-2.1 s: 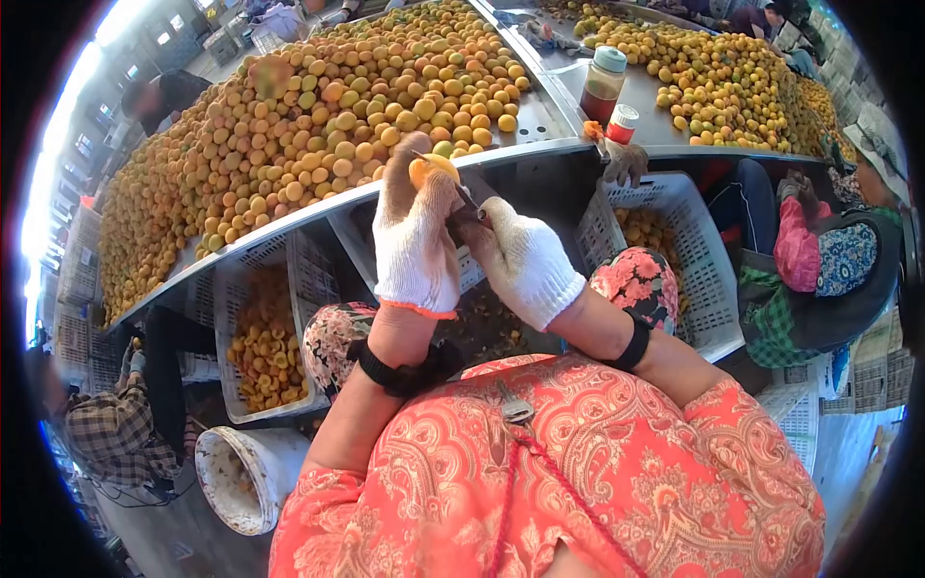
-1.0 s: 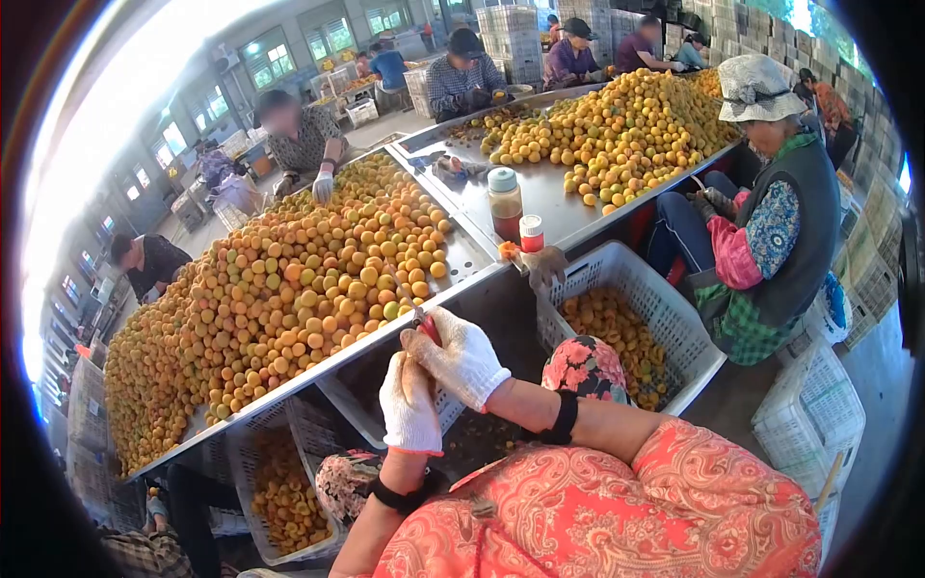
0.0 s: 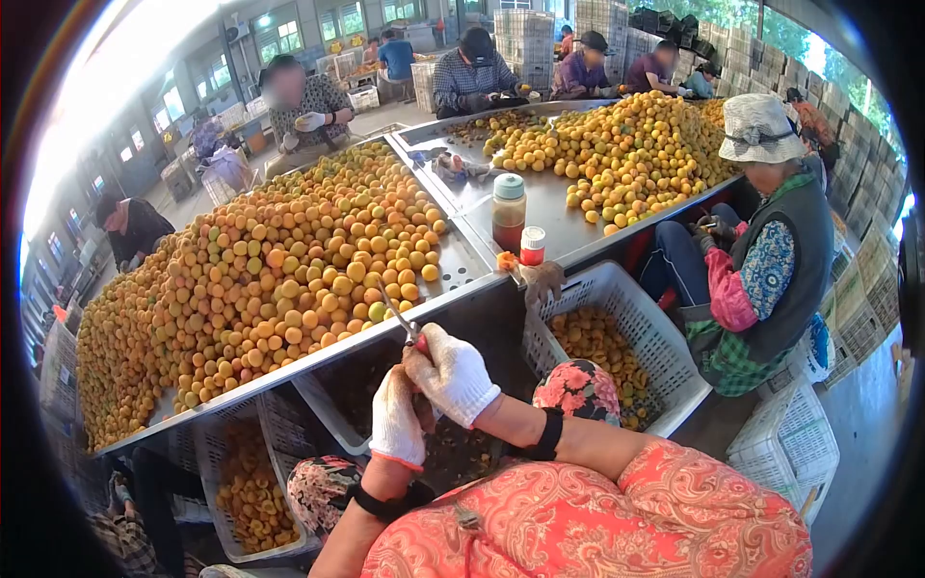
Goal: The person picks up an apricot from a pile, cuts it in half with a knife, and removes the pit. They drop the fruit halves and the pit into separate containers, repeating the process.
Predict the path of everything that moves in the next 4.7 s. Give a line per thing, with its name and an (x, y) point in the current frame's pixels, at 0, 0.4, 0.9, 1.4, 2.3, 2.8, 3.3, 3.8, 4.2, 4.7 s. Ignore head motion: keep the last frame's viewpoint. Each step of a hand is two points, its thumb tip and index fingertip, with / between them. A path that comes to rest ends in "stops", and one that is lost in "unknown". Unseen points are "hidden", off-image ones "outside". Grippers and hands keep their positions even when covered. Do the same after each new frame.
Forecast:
red-handled curved knife: (412, 334) (409, 329) (399, 352) (392, 392) (391, 409) (412, 316) (446, 297) (464, 333) (464, 329) (467, 314)
orange apricot: hidden hidden hidden hidden hidden (380, 404) (383, 390) (385, 396) (392, 402) (404, 407)
left hand: (387, 367)/(412, 360) (391, 355)/(406, 341) (385, 366)/(418, 372) (396, 382)/(417, 397) (403, 389)/(419, 396) (359, 372)/(388, 380) (375, 376)/(390, 364) (388, 398)/(397, 370) (397, 407)/(406, 381) (409, 403)/(417, 390)
right hand: (407, 353)/(418, 350) (406, 349)/(413, 341) (396, 373)/(405, 363) (398, 400)/(407, 390) (396, 412)/(388, 399) (396, 337)/(394, 338) (420, 307)/(407, 301) (406, 337)/(404, 346) (413, 349)/(424, 372) (440, 299)/(458, 352)

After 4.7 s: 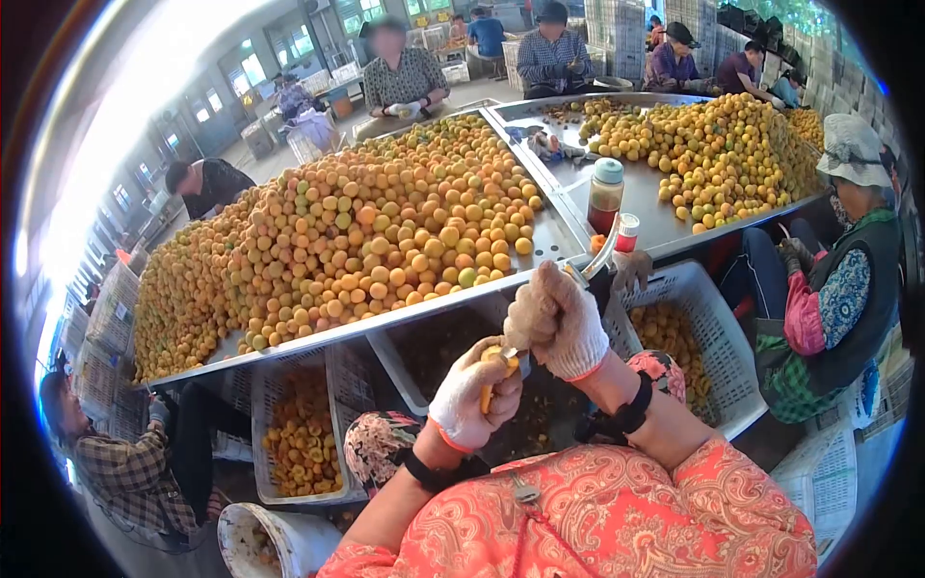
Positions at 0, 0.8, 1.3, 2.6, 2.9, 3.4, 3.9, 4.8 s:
red-handled curved knife: (577, 277) (551, 279) (545, 294) (531, 295) (493, 341) (486, 355) stops
yellow-orange apricot: hidden hidden hidden (438, 286) (435, 328) (438, 336) (445, 330) (458, 320)
left hand: (503, 360)/(512, 349) (434, 323)/(429, 321) (284, 341)/(274, 336) (442, 300)/(438, 267) (454, 346)/(441, 298) (456, 351)/(445, 319) (464, 340)/(446, 313) (434, 308)/(455, 308)
right hand: (553, 259)/(561, 314) (527, 262)/(531, 282) (529, 311)/(532, 310) (528, 306)/(525, 315) (490, 353)/(491, 354) (484, 371)/(489, 360) (486, 370)/(490, 354) (491, 363)/(499, 353)

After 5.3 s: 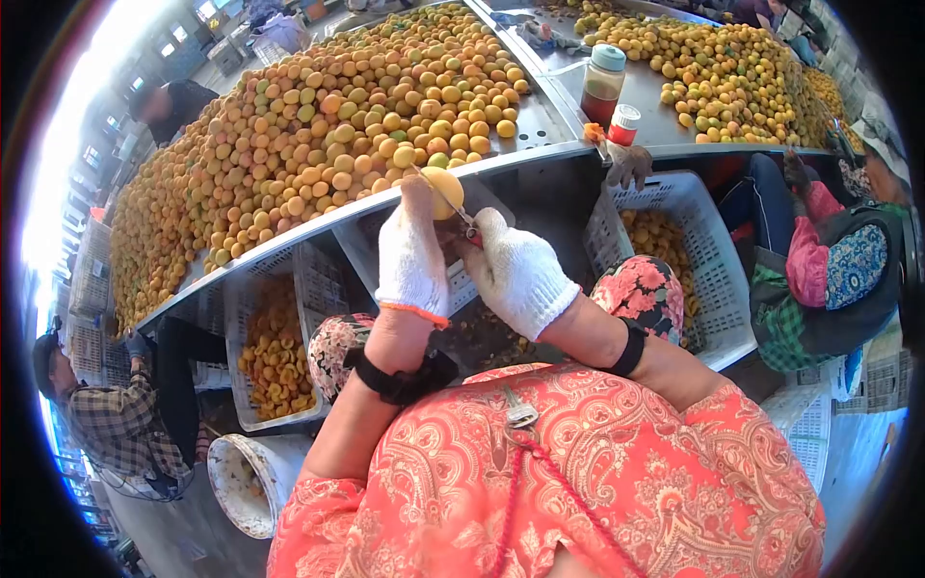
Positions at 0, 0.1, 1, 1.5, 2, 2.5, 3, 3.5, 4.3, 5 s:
red-handled curved knife: (471, 225) (478, 224) (468, 230) (467, 236) (493, 181) (460, 186) (405, 199) (381, 222) (403, 208) (396, 211)
yellow-orange apricot: (439, 192) (441, 187) (441, 199) (446, 205) (478, 213) hidden hidden hidden hidden hidden
left hand: (411, 180)/(446, 186) (417, 182)/(449, 183) (417, 188)/(446, 191) (412, 188)/(444, 194) (485, 219)/(488, 195) (442, 213)/(457, 226) (385, 216)/(426, 210) (373, 233)/(413, 243) (391, 214)/(427, 236) (394, 222)/(423, 215)
right hand: (472, 247)/(481, 232) (470, 243)/(479, 226) (466, 248)/(478, 235) (465, 254)/(477, 238) (473, 186)/(490, 193) (444, 197)/(452, 202) (399, 209)/(408, 208) (379, 235)/(388, 228) (394, 217)/(410, 217) (389, 221)/(404, 222)

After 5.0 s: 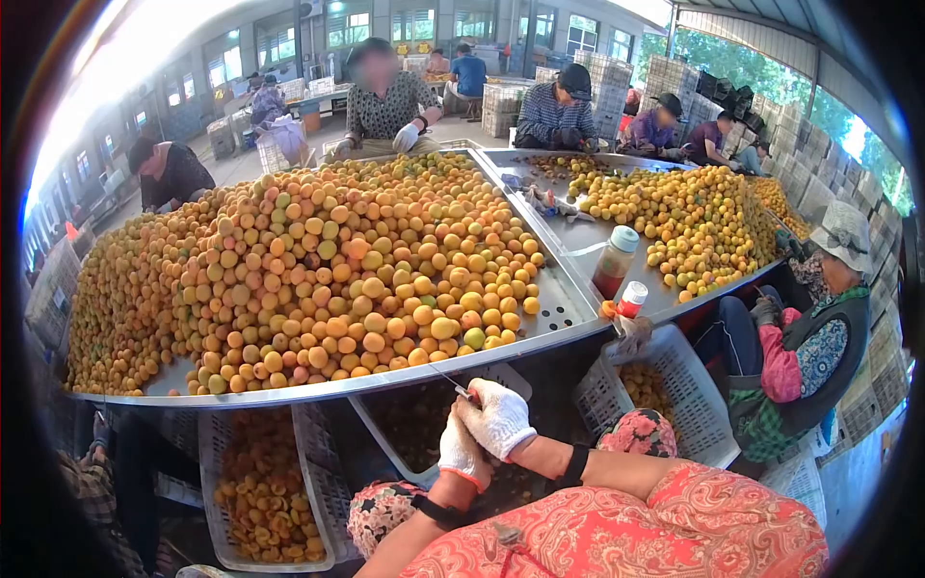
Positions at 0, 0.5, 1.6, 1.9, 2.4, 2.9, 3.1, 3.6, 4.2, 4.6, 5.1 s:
red-handled curved knife: (464, 392) (455, 407) (482, 366) (490, 402) (492, 408) (491, 413) (486, 407) (487, 400) (482, 406) (485, 403) (497, 366)
yellow-orange apricot: hidden hidden (467, 402) (453, 393) (457, 392) (458, 398) (463, 391) (467, 388) (469, 393) (467, 390) (485, 394)
left hand: (450, 398)/(477, 393) (447, 408)/(474, 401) (446, 396)/(464, 388) (439, 398)/(443, 379) (460, 403)/(453, 375) (467, 411)/(458, 379) (460, 396)/(456, 374) (462, 389)/(464, 374) (458, 388)/(472, 382) (447, 384)/(466, 385) (487, 393)/(493, 379)
right hand: (457, 401)/(471, 403) (451, 412)/(460, 408) (472, 381)/(477, 376) (484, 415)/(489, 408) (485, 421)/(496, 418) (484, 429)/(496, 422) (480, 423)/(491, 417) (481, 416)/(488, 408) (480, 420)/(490, 408) (482, 417)/(488, 406) (482, 375)/(487, 373)

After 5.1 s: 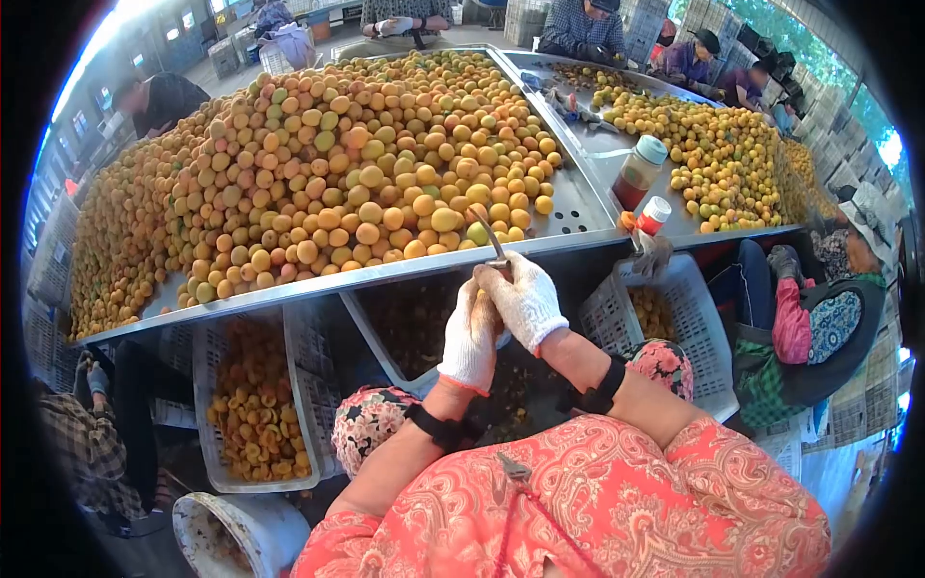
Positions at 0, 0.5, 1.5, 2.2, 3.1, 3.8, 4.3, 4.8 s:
red-handled curved knife: (500, 262) (483, 265) (524, 250) (560, 225) (518, 270) (565, 236) (552, 242) (515, 285)
yellow-orange apricot: (484, 293) (479, 300) (470, 312) (490, 319) (496, 346) (486, 319) (486, 329) (487, 346)
left hand: (487, 292)/(495, 278) (458, 285)/(477, 276) (450, 288)/(490, 310) (466, 290)/(506, 303) (476, 295)/(493, 307) (459, 286)/(486, 304) (462, 294)/(489, 312) (464, 296)/(493, 314)
right hand: (482, 271)/(489, 269) (469, 273)/(478, 273) (505, 253)/(498, 260) (535, 217)/(526, 237) (484, 254)/(485, 266) (523, 229)/(520, 246) (512, 241)/(508, 254) (487, 257)/(485, 277)

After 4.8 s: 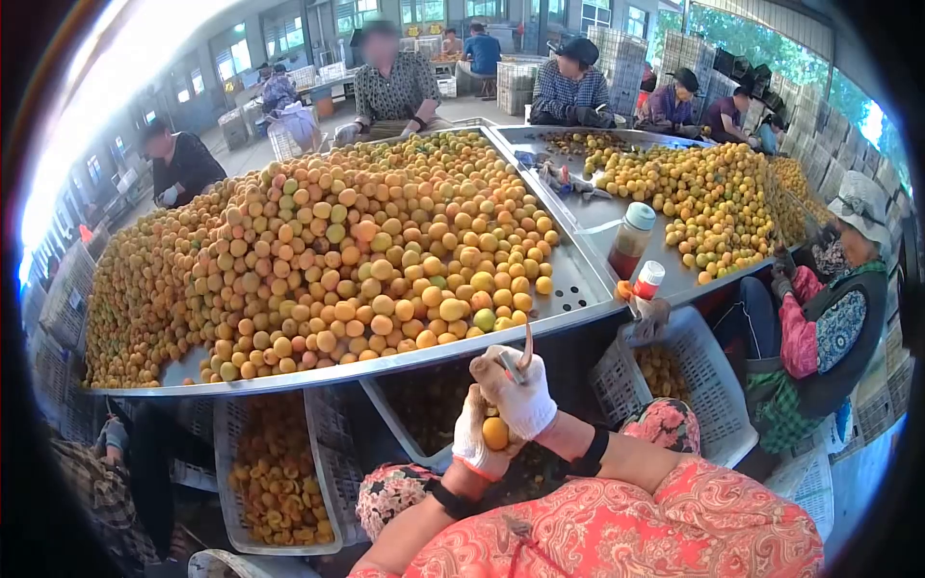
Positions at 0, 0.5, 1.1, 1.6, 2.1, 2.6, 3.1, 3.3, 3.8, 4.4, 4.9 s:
red-handled curved knife: (516, 370) (550, 332) (541, 330) (550, 322) (583, 305) (570, 321) (565, 335) (562, 334) (561, 325) (556, 327) (541, 333)
yellow-orange apricot: (494, 425) (498, 416) (504, 403) (500, 409) (515, 408) (514, 411) (507, 406) (505, 406) (502, 410) (511, 403) (497, 407)
left hand: (471, 382)/(498, 396) (512, 398)/(520, 398) (524, 403)/(519, 395) (485, 382)/(517, 392) (520, 398)/(526, 390) (522, 406)/(524, 388) (516, 402)/(518, 385) (513, 398)/(513, 383) (515, 403)/(510, 385) (529, 399)/(513, 382) (493, 377)/(507, 388)
right hand: (489, 348)/(489, 364) (521, 321)/(533, 358) (512, 326)/(524, 352) (519, 314)/(536, 347) (547, 295)/(556, 333) (536, 314)/(544, 348) (527, 328)/(526, 336) (523, 328)/(523, 338) (530, 316)/(539, 356) (526, 323)/(536, 350) (518, 343)/(527, 355)

